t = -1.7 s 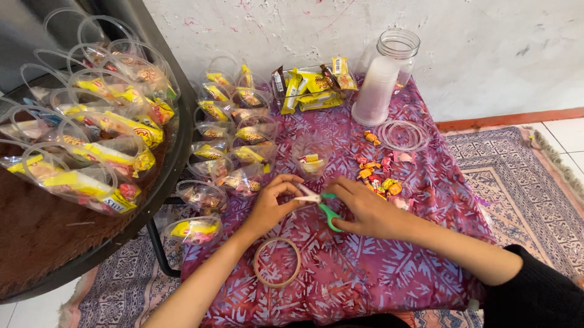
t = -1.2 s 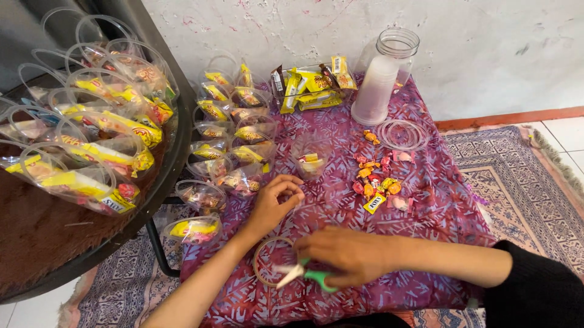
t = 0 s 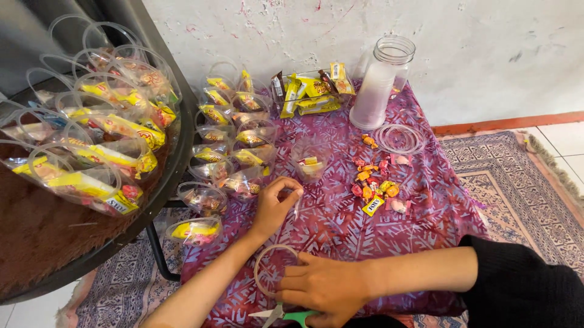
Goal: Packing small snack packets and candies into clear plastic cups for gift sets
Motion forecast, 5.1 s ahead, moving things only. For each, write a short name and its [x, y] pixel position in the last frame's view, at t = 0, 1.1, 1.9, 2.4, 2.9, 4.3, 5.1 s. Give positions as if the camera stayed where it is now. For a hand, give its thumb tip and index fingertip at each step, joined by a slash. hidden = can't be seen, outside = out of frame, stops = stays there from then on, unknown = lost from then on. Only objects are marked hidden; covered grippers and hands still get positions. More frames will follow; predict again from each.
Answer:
green-handled scissors: [287, 315] [284, 316] [329, 221] [319, 218] [320, 218] [333, 212] [333, 212]
left hand: [300, 190]/[299, 193] [298, 187]/[298, 189] [289, 183]/[297, 187] [290, 185]/[298, 187] [291, 185]/[297, 188] [301, 194]/[305, 186] [300, 195]/[304, 185]
right hand: [308, 324]/[280, 301] [302, 321]/[276, 302] [338, 229]/[328, 222] [325, 225]/[316, 219] [327, 223]/[316, 218] [404, 126]/[403, 121] [401, 123]/[400, 119]

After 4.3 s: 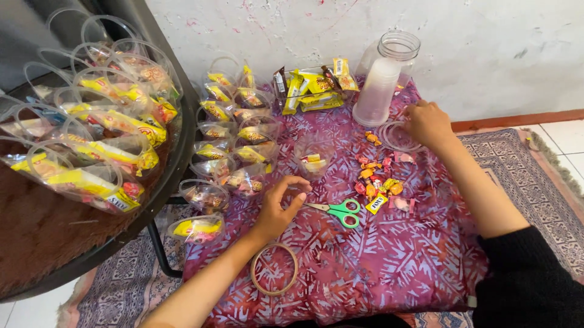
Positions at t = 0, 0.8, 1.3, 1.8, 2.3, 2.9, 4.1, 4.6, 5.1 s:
clear plastic ring: [401, 135] [401, 135] [359, 113] [313, 151] [318, 150] [319, 155] [307, 146] [307, 146] [310, 150]
left hand: [304, 192]/[308, 184] [303, 193]/[307, 184] [304, 193]/[307, 185] [289, 186]/[304, 183] [294, 186]/[305, 183] [297, 189]/[306, 184] [298, 189]/[307, 184] [287, 187]/[305, 184] [290, 187]/[308, 184]
right hand: [407, 123]/[407, 118] [405, 120]/[404, 116] [382, 102]/[381, 95] [328, 140]/[332, 137] [354, 144]/[354, 138] [356, 157]/[357, 149] [317, 151]/[317, 153] [315, 162]/[315, 159] [312, 188]/[312, 182]

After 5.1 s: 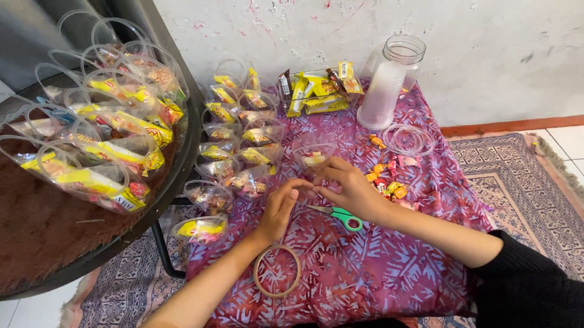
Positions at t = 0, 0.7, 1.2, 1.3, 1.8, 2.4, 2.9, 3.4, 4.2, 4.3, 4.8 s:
clear plastic cup with snacks: [313, 157] [313, 157] [313, 157] [313, 157] [313, 157] [319, 162] [319, 163] [317, 165] [318, 168] stops
left hand: [294, 188]/[313, 185] [294, 190]/[310, 188] [297, 184]/[293, 168] [300, 187]/[290, 166] [321, 180]/[290, 144] [314, 160]/[310, 152] [314, 160]/[307, 162] [311, 161]/[301, 168] [311, 159]/[304, 168] [311, 157]/[306, 164] [307, 162]/[311, 156]
right hand: [316, 190]/[316, 184] [316, 186]/[322, 189] [322, 172]/[317, 137] [323, 167]/[318, 112] [328, 156]/[311, 114] [330, 153]/[315, 128] [331, 154]/[316, 132] [326, 158]/[313, 138] stops

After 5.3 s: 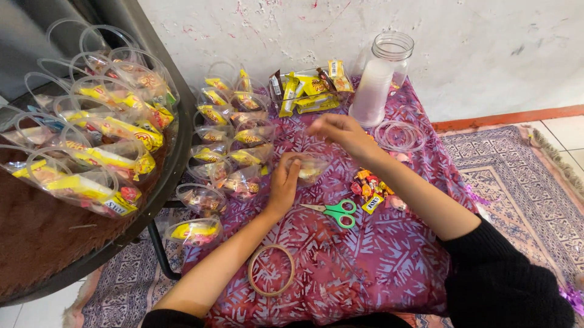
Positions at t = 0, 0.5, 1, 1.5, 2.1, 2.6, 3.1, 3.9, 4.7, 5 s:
clear plastic cup with snacks: [309, 169] [311, 169] [311, 169] [310, 170] [311, 171] [311, 171] [306, 169] [306, 146] [298, 137] [297, 136]
clear plastic ring: [308, 160] [310, 163] [310, 163] [309, 164] [311, 162] [312, 161] [307, 157] [305, 128] [296, 119] [296, 119]
left hand: [298, 160]/[304, 156] [299, 163]/[305, 157] [299, 164]/[304, 159] [298, 162]/[304, 157] [298, 164]/[301, 160] [300, 163]/[302, 159] [291, 158]/[295, 158] [306, 166]/[282, 138] [308, 172]/[298, 138] [307, 171]/[297, 138]
right hand: [314, 126]/[308, 130] [308, 160]/[308, 150] [308, 165]/[310, 152] [306, 157]/[310, 150] [305, 156]/[308, 161] [308, 161]/[309, 160] [324, 118]/[305, 153] [317, 149]/[310, 136] [311, 103]/[303, 96] [320, 97]/[317, 93]

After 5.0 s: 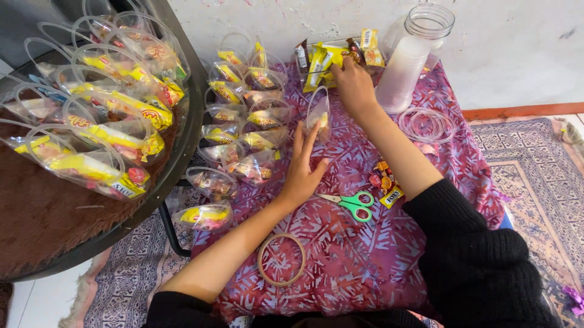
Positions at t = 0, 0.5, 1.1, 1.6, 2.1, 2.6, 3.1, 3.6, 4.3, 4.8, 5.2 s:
clear plastic cup with snacks: [318, 121] [320, 122] [327, 134] [318, 80] [287, 51] [288, 61] stops
clear plastic ring: [318, 102] [321, 103] [328, 114] [316, 52] [287, 29] [284, 43] [286, 47] stops
clear tray of snack packets: [339, 64] [350, 58] stops
clear plastic cup: hidden hidden hidden hidden hidden hidden hidden [408, 58] [401, 76] [333, 139] [325, 144]
left hand: [326, 159]/[318, 124] [326, 159]/[320, 125] [326, 161]/[319, 128] [326, 157]/[306, 120] [323, 159]/[311, 128] [322, 157]/[311, 126] [323, 159]/[317, 131] [324, 159]/[319, 133] [323, 159]/[318, 132] [330, 159]/[310, 123] [328, 158]/[303, 123]
right hand: [343, 77]/[340, 73] [355, 74]/[353, 64] [333, 109]/[328, 109] [332, 41]/[326, 44] [301, 19]/[298, 23] [296, 45]/[287, 40] [356, 38]/[348, 26] [403, 60]/[405, 36] [440, 45]/[418, 26] [335, 129]/[319, 132] [336, 107]/[321, 110]

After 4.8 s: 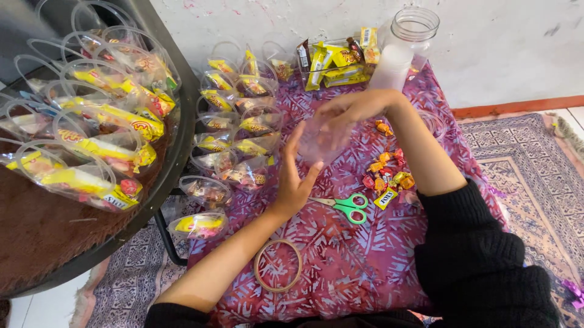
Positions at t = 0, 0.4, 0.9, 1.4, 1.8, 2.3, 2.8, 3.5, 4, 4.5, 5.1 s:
clear plastic cup: [322, 141] [315, 147] [317, 142] [318, 144] [315, 144] [314, 146] [313, 148] [315, 151] [314, 150] [314, 154] [321, 149]
yellow snack packet: hidden hidden hidden hidden hidden [318, 54] [314, 40] [337, 109] [318, 144] [316, 153] [317, 154]
left hand: [320, 162]/[299, 127] [319, 161]/[292, 126] [322, 163]/[293, 126] [320, 160]/[301, 129] [321, 161]/[302, 129] [318, 160]/[302, 131] [318, 161]/[302, 131] [324, 164]/[303, 131] [322, 165]/[303, 132] [323, 165]/[307, 134] [327, 168]/[310, 148]
right hand: [324, 132]/[308, 135] [324, 110]/[310, 113] [330, 104]/[318, 102] [320, 87]/[322, 83] [290, 74]/[302, 75] [284, 76]/[299, 65] [288, 70]/[295, 55] [343, 110]/[333, 85] [320, 137]/[310, 134] [316, 144]/[313, 144] [336, 116]/[327, 115]

